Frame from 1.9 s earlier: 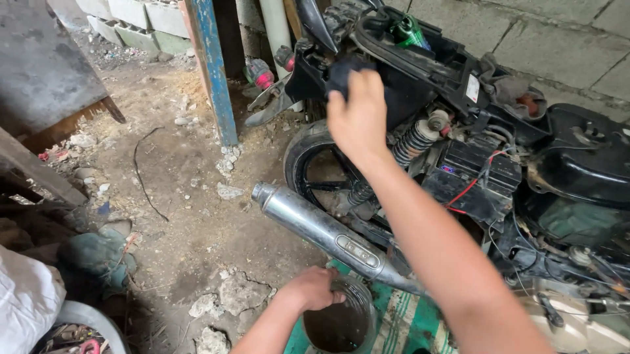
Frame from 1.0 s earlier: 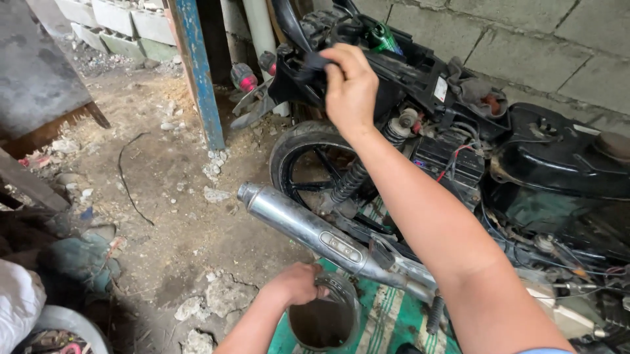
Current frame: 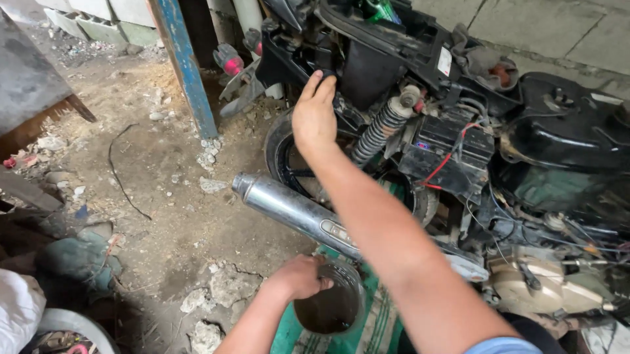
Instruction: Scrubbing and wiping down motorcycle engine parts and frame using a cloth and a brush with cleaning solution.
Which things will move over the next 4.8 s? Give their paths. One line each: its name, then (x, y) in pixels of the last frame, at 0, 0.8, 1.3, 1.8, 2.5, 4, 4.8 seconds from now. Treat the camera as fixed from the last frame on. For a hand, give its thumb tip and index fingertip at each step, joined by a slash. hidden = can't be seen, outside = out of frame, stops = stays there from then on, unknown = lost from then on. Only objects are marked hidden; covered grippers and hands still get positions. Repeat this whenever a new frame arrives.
dark cloth: (326, 79) (309, 85) (354, 110) (356, 174) (358, 247) (389, 169) hidden
left hand: (325, 283)/(322, 263) (326, 286)/(319, 264) (325, 287)/(319, 267) (325, 287)/(319, 267) (339, 281)/(329, 263) (334, 284)/(332, 263) (338, 287)/(334, 266)
right hand: (312, 103)/(320, 81) (303, 122)/(302, 94) (328, 143)/(346, 109) (347, 129)/(355, 101) (373, 225)/(381, 214) (401, 166)/(404, 142) (385, 187)/(406, 153)

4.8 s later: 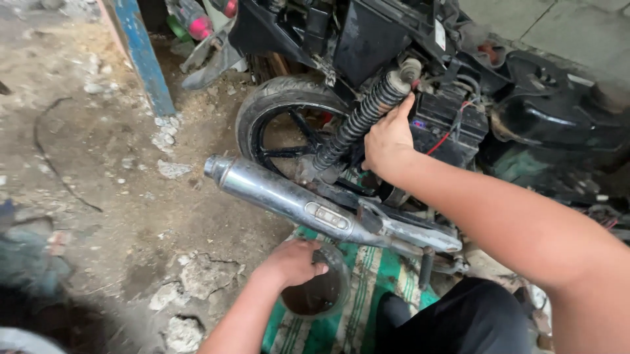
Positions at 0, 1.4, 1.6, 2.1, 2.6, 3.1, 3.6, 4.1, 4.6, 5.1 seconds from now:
dark cloth: hidden (307, 277) (303, 274) (308, 257) (304, 298) (305, 268) (302, 286) (351, 239) (428, 165) hidden
red battery cable with connector: (438, 144) (438, 144) (438, 144) (438, 144) (438, 144) (438, 144) (438, 144) (421, 158) (539, 103) (565, 106)
left hand: (322, 266)/(315, 246) (303, 273)/(296, 259) (307, 271)/(299, 254) (310, 263)/(300, 244) (309, 272)/(302, 258) (308, 278)/(305, 259) (332, 259)/(324, 242) (402, 183)/(380, 171) (481, 135)/(442, 145) (501, 133)/(463, 135)
right hand: (365, 165)/(385, 130) (302, 309)/(308, 297) (310, 298)/(315, 287) (302, 291)/(309, 288) (291, 295)/(296, 292) (313, 286)/(296, 280) (299, 290)/(303, 289) (318, 295)/(311, 283) (423, 195)/(418, 192) (409, 172)/(409, 163)

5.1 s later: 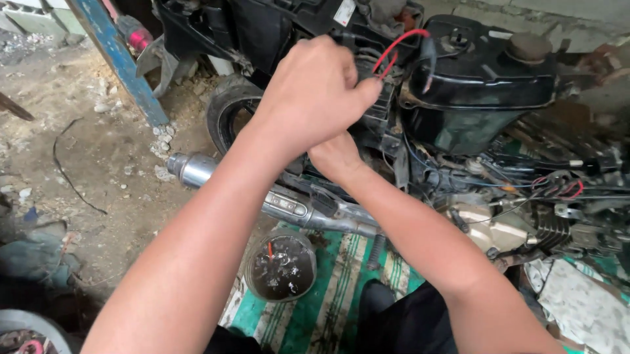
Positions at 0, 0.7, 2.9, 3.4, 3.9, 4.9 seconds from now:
red battery cable with connector: (388, 51) (369, 132) (355, 116) stops
left hand: (367, 91)/(337, 100) (377, 166)/(358, 157) unknown
right hand: (337, 148)/(338, 139) (347, 288)/(333, 290) unknown

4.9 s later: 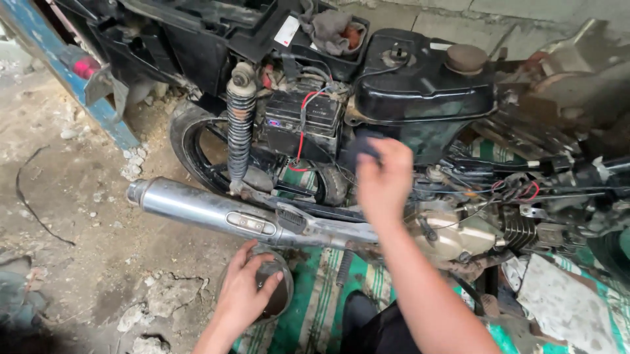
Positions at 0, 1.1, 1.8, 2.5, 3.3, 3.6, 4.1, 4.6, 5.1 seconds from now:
dark cloth: (361, 149) (357, 250) (360, 190) (361, 202) (367, 183) (365, 172) (371, 186) (382, 183) (392, 180)
left hand: (277, 278)/(270, 263) (290, 273)/(286, 259) (292, 273)/(288, 258) (295, 284)/(294, 268) (295, 282)/(294, 267) (292, 283)/(293, 268) (299, 282)/(298, 269) (318, 285)/(319, 267) (334, 292)/(337, 274)
right hand: (362, 165)/(367, 144) (373, 247)/(370, 241) (356, 197)/(366, 184) (356, 205)/(364, 188) (366, 190)/(368, 173) (362, 176)/(363, 160) (367, 189)/(370, 178) (360, 199)/(390, 182) (381, 198)/(384, 196)

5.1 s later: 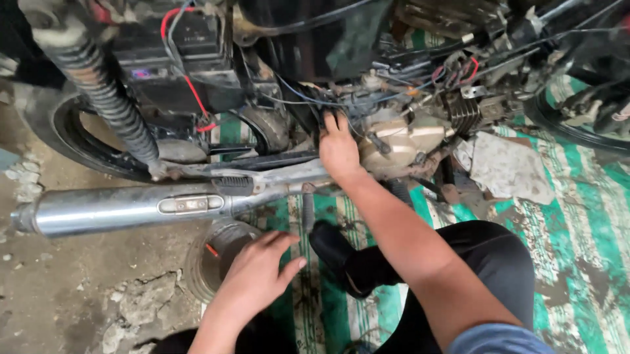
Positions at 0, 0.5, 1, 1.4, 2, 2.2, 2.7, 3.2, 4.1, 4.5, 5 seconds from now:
dark cloth: (330, 115) (364, 139) (426, 148) (420, 151) (388, 130) (385, 125) (362, 127) (372, 136) (355, 145) (340, 170) (338, 136)
thin black wire: (338, 108) (338, 108) (338, 108) (338, 108) (361, 126) (355, 130) (346, 117) stops
left hand: (299, 263)/(296, 242) (309, 251)/(305, 232) (327, 236)/(326, 221) (365, 140)/(361, 130) (356, 117)/(367, 108) (355, 119)/(366, 113) (337, 134)/(342, 126) (334, 147)/(340, 140) (317, 145)/(319, 139) (329, 128)/(322, 119) (327, 110)/(323, 103)
right hand: (324, 139)/(326, 136) (358, 145)/(371, 145) (434, 151)/(433, 143) (433, 145)/(440, 152) (380, 159)/(402, 132) (369, 143)/(409, 120) (358, 134)/(387, 117) (342, 145)/(376, 122) (363, 143)/(372, 134) (347, 166)/(345, 158) (336, 144)/(349, 122)

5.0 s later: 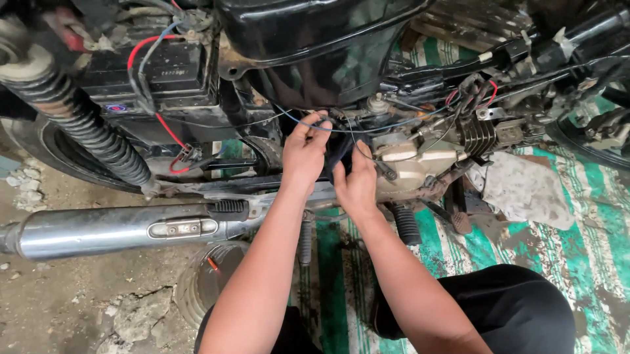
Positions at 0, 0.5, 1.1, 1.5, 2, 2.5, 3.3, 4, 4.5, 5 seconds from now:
dark cloth: (339, 152) (331, 133) (325, 128) (339, 153) (373, 132) (354, 124) (367, 153) (400, 183) (372, 149) (378, 145)
thin black wire: (348, 125) (340, 121) (330, 121) (346, 130) (352, 126) (358, 126) (354, 135) (363, 161) (361, 147) (363, 147)
left hand: (326, 125)/(323, 117) (318, 122)/(320, 126) (315, 121)/(317, 125) (314, 120)/(316, 124) (346, 140)/(352, 133) (351, 135)/(351, 139) (336, 154)/(331, 158) (359, 137)/(359, 152) (353, 135)/(364, 132) (362, 143)/(370, 137)
right hand: (336, 160)/(351, 137) (330, 137)/(331, 131) (326, 130)/(328, 135) (359, 158)/(356, 160) (372, 144)/(377, 135) (357, 127)/(359, 133) (386, 140)/(385, 140) (446, 192)/(437, 194) (337, 177)/(341, 158) (350, 163)/(362, 142)

